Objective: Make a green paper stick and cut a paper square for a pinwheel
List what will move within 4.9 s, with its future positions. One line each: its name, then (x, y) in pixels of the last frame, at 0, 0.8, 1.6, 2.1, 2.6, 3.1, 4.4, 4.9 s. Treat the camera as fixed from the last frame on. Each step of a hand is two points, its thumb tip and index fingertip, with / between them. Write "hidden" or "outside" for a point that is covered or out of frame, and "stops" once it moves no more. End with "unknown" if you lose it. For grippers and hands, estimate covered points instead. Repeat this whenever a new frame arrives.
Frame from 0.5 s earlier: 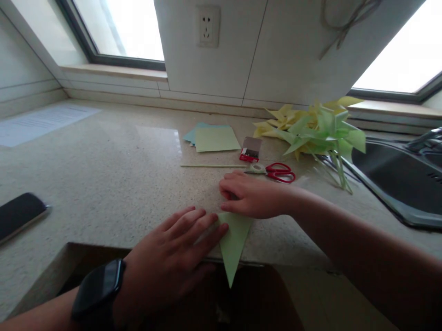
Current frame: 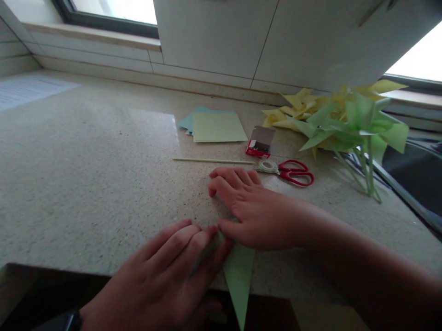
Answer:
folded green paper triangle: (238, 267) (239, 253) (216, 214) (214, 209) (213, 205) (213, 209) (217, 211) (215, 214)
left hand: (218, 288)/(229, 242) (186, 275)/(224, 248) (194, 272)/(213, 227) (191, 271)/(213, 242) (186, 263)/(217, 240) (191, 261)/(213, 240) (190, 264)/(214, 243) (197, 265)/(226, 237)
right hand: (220, 220)/(212, 197) (249, 204)/(218, 193) (236, 209)/(225, 203) (235, 212)/(231, 215) (225, 236)/(224, 239) (230, 236)/(233, 241) (261, 214)/(268, 230) (227, 227)/(208, 205)

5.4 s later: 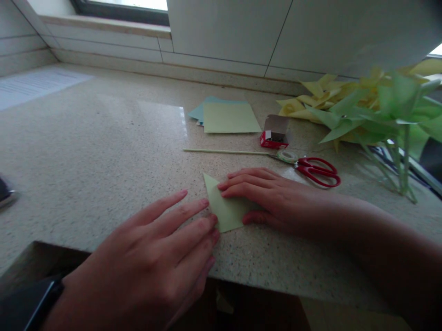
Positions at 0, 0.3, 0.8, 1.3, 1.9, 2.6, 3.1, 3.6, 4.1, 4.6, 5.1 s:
folded green paper triangle: (229, 209) (241, 217) (251, 238) (250, 230) (252, 231) (240, 233) (228, 228) (292, 145) (260, 133) (247, 138) (253, 137)
red-handled scissors: (301, 165) (301, 165) (301, 165) (301, 165) (304, 165) (308, 164) (329, 176) (358, 161) (354, 133) (364, 149) (351, 153)
left hand: (208, 253)/(225, 244) (218, 266)/(236, 235) (227, 278)/(235, 249) (219, 268)/(239, 241) (220, 263)/(237, 243) (221, 255)/(223, 216) (211, 246)/(218, 211) (289, 150)/(290, 150) (264, 134)/(263, 136) (261, 131)/(257, 125) (264, 131)/(266, 134)
right hand: (243, 224)/(224, 199) (238, 235)/(239, 202) (222, 212)/(226, 176) (243, 180)/(226, 156) (281, 146)/(274, 138) (312, 170)/(307, 169) (339, 182)/(349, 189) (345, 173)/(341, 177) (350, 151)/(320, 161) (426, 167)/(340, 186) (406, 155)/(347, 194)

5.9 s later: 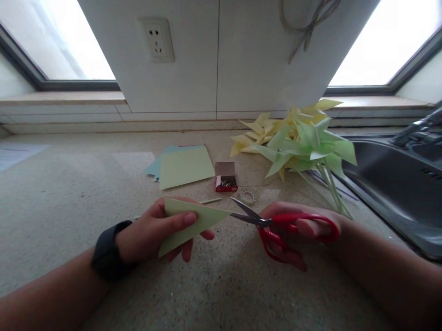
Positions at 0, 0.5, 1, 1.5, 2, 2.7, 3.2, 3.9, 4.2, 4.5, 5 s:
folded green paper triangle: (186, 220) (197, 227) (198, 228) (198, 228) (199, 228) (199, 226) (199, 225) (200, 225) (204, 231) (204, 229) (210, 236)
red-handled scissors: (266, 223) (265, 231) (266, 231) (265, 231) (266, 231) (268, 231) (269, 230) (269, 231) (268, 236) (268, 234) (268, 240)
left hand: (197, 215)/(208, 218) (203, 226)/(215, 235) (205, 226)/(215, 244) (205, 228)/(217, 245) (203, 232)/(217, 239) (203, 228)/(219, 236) (203, 230)/(220, 234) (204, 229)/(221, 234) (207, 235)/(226, 236) (207, 235)/(225, 238) (212, 241)/(229, 249)
right hand: (299, 223)/(289, 254) (305, 238)/(288, 260) (303, 233)/(290, 258) (302, 234)/(291, 259) (299, 233)/(294, 255) (304, 233)/(301, 257) (299, 233)/(296, 257) (305, 240)/(295, 254) (303, 243)/(289, 259) (298, 245)/(289, 256) (295, 251)/(291, 263)

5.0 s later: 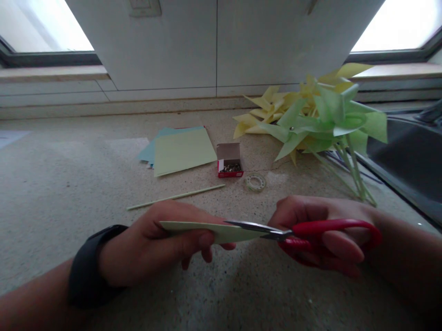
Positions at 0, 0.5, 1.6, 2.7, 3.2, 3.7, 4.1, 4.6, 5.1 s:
folded green paper triangle: (213, 231) (215, 232) (222, 240) (211, 236) (208, 234) (207, 228) (205, 222) (205, 214) (197, 205)
red-handled scissors: (287, 234) (286, 236) (292, 243) (343, 242) (334, 235) (326, 229) (320, 224) (311, 225) (302, 219)
left hand: (216, 237)/(238, 246) (220, 243)/(238, 250) (221, 250)/(242, 258) (210, 246)/(244, 229) (213, 238)/(240, 229) (213, 235)/(241, 221) (207, 231)/(229, 202) (210, 225)/(233, 208) (189, 218)/(213, 190)
right hand: (334, 254)/(314, 260) (344, 252)/(314, 257) (342, 281)/(318, 266) (420, 264)/(367, 258) unknown

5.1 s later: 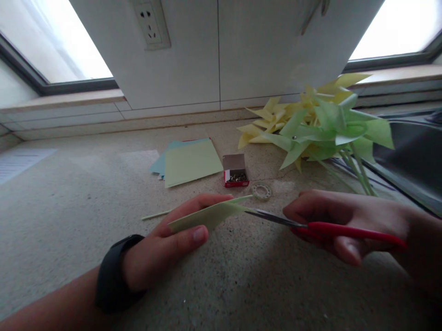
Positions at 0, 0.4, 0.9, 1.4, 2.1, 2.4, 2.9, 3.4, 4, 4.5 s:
folded green paper triangle: (207, 216) (201, 214) (198, 215) (199, 211) (205, 222) (208, 235) (212, 238) (222, 244) (231, 254) (236, 250)
red-handled scissors: (308, 229) (302, 225) (297, 224) (301, 224) (311, 224) (314, 233) (316, 240) (311, 246) (305, 260) (295, 259)
left hand: (200, 229)/(221, 201) (206, 233)/(215, 196) (207, 233)/(221, 195) (209, 231)/(219, 183) (217, 260)/(220, 206) (211, 288)/(217, 221) (222, 289)/(226, 227) (223, 266)/(236, 233) (227, 260)/(235, 245) (231, 256)/(249, 257)

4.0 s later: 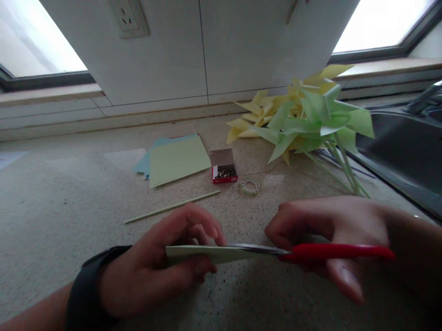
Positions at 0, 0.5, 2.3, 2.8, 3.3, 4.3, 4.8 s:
folded green paper triangle: (214, 254) (220, 249) (226, 258) stops
red-handled scissors: (289, 254) (280, 253) (280, 255) (280, 253) (279, 255) (276, 257) (275, 258)
left hand: (210, 260)/(218, 244) (214, 255)/(234, 254) (221, 261)/(235, 277) (221, 258)/(227, 285) (222, 261)/(232, 282) (221, 265)/(255, 261) (221, 264)/(248, 262)
right hand: (355, 305)/(310, 266) (341, 313)/(298, 271) (315, 277)/(295, 294) (318, 283)/(297, 290) (324, 292)/(304, 274) (348, 287)/(297, 274) (329, 305)/(298, 278)

